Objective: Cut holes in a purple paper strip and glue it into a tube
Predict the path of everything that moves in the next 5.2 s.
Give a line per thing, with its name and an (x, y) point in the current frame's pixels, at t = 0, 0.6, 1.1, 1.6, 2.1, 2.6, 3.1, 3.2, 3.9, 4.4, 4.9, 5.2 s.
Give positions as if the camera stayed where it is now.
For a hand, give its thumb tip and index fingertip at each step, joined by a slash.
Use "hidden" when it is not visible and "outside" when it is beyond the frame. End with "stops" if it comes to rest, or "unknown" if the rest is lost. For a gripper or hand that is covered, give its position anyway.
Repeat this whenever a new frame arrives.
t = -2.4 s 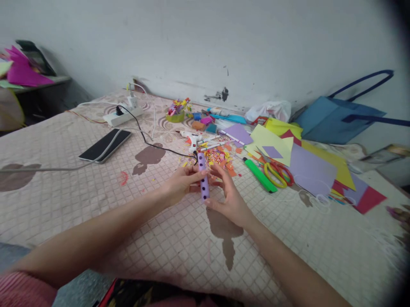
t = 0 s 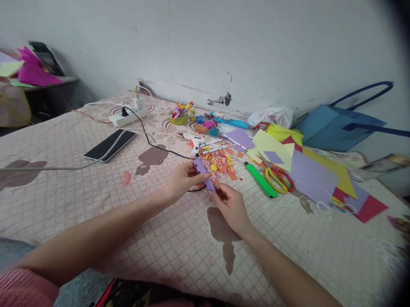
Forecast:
purple paper tube with holes: (205, 175) (205, 173) (211, 177) (212, 181) (213, 180) (210, 175) (211, 175) (210, 172) (203, 174) stops
left hand: (214, 177)/(208, 173) (213, 175)/(210, 172) (213, 177)/(213, 172) (215, 181)/(215, 176) (214, 181)/(214, 174) (209, 174)/(209, 169) (207, 173)/(207, 166) (206, 170)/(206, 164) (216, 183)/(214, 177) (214, 179)/(210, 176) (207, 165)/(206, 170) (203, 160)/(207, 166)
right hand: (210, 191)/(208, 191) (218, 189)/(214, 192) (217, 187)/(216, 183) (217, 187)/(218, 182) (217, 186)/(218, 181) (219, 185)/(219, 177) (223, 182)/(222, 179) (223, 181)/(224, 177) (216, 184)/(216, 183) (215, 185)/(214, 187) stops

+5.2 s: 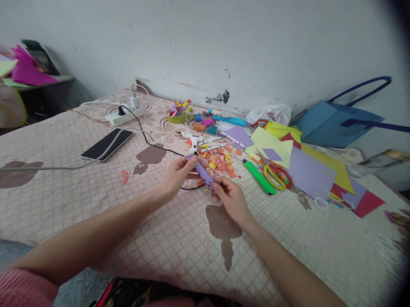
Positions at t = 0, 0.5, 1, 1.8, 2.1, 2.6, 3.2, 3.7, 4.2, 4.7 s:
purple paper tube with holes: (202, 172) (204, 173) (208, 179) (209, 175) (206, 182) (206, 184) (215, 187) (214, 189) (214, 185) (197, 195)
left hand: (200, 158)/(205, 164) (205, 163)/(206, 167) (214, 179)/(211, 176) (212, 174)/(209, 171) (212, 176)/(207, 179) (212, 174)/(207, 175) (217, 197)/(221, 184) (220, 198)/(215, 202) (221, 189)/(210, 199) (213, 178)/(212, 193)
right hand: (212, 184)/(210, 185) (210, 184)/(210, 191) (209, 186)/(212, 193) (210, 188)/(211, 191) (207, 192)/(209, 196) (204, 193)/(208, 197) (228, 191)/(226, 184) (221, 194)/(216, 191) (219, 188)/(217, 190) (219, 184)/(218, 188)

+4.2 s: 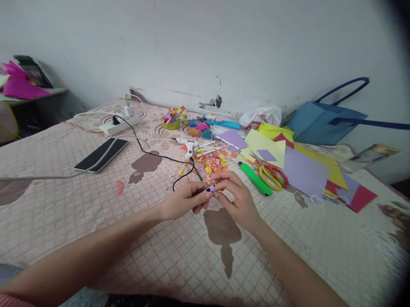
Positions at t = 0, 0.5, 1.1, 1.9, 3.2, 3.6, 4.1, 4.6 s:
purple paper tube with holes: (210, 190) (194, 201) (197, 196) (192, 208) (203, 199) (209, 195) (215, 194) (206, 204)
left hand: (217, 194)/(207, 204) (208, 183)/(209, 198) (198, 170)/(198, 168) (213, 190)/(209, 201) (211, 190)/(215, 197) (207, 185)/(216, 199) (210, 190)/(215, 204) (213, 203)/(215, 202)
right hand: (215, 192)/(213, 194) (215, 188)/(214, 192) (218, 186)/(218, 190) (210, 190)/(208, 196) (220, 179)/(218, 186) (225, 176)/(223, 182) (228, 173)/(228, 179) (217, 181)/(215, 187)

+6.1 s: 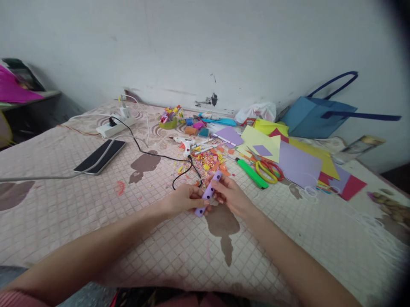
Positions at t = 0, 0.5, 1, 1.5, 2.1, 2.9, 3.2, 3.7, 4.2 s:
purple paper tube with holes: (209, 193) (208, 191) (214, 183) (209, 192) (204, 200) stops
left hand: (214, 204)/(210, 205) (214, 201)/(210, 202) (213, 202)/(209, 204) (214, 200)/(212, 203) (216, 200)/(213, 202) (215, 199)/(214, 202) (213, 194)/(212, 200) (213, 195)/(212, 200) (213, 198)/(213, 201)
right hand: (211, 180)/(210, 182) (210, 182)/(210, 184) (215, 177)/(219, 180) (209, 183)/(211, 186) stops

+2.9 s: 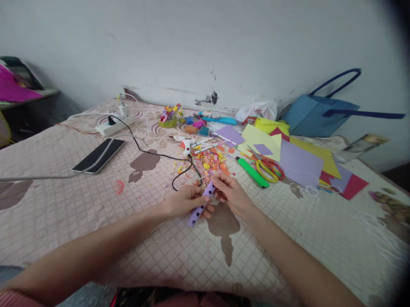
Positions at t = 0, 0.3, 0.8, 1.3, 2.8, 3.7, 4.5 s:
purple paper tube with holes: (202, 203) (202, 202) (202, 203) (203, 201) (209, 175) (209, 175) (213, 186)
left hand: (215, 199)/(214, 202) (213, 193)/(212, 199) (213, 195)/(212, 199) (213, 197)/(213, 201) (209, 185)/(210, 191) (206, 182)/(210, 188) (215, 199)/(213, 201)
right hand: (212, 179)/(211, 185) (213, 176)/(209, 184) (213, 177)/(208, 184) (212, 178)/(211, 182) (206, 190)/(204, 187) (224, 169)/(220, 174) (221, 172)/(217, 177)

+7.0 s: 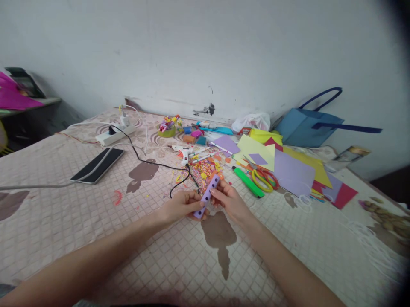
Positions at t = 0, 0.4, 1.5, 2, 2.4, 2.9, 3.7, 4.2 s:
purple paper tube with holes: (207, 196) (206, 197) (203, 203) stops
right hand: (210, 189)/(210, 188) (212, 187)/(214, 176) (212, 200)/(207, 180) (211, 199)/(207, 183) stops

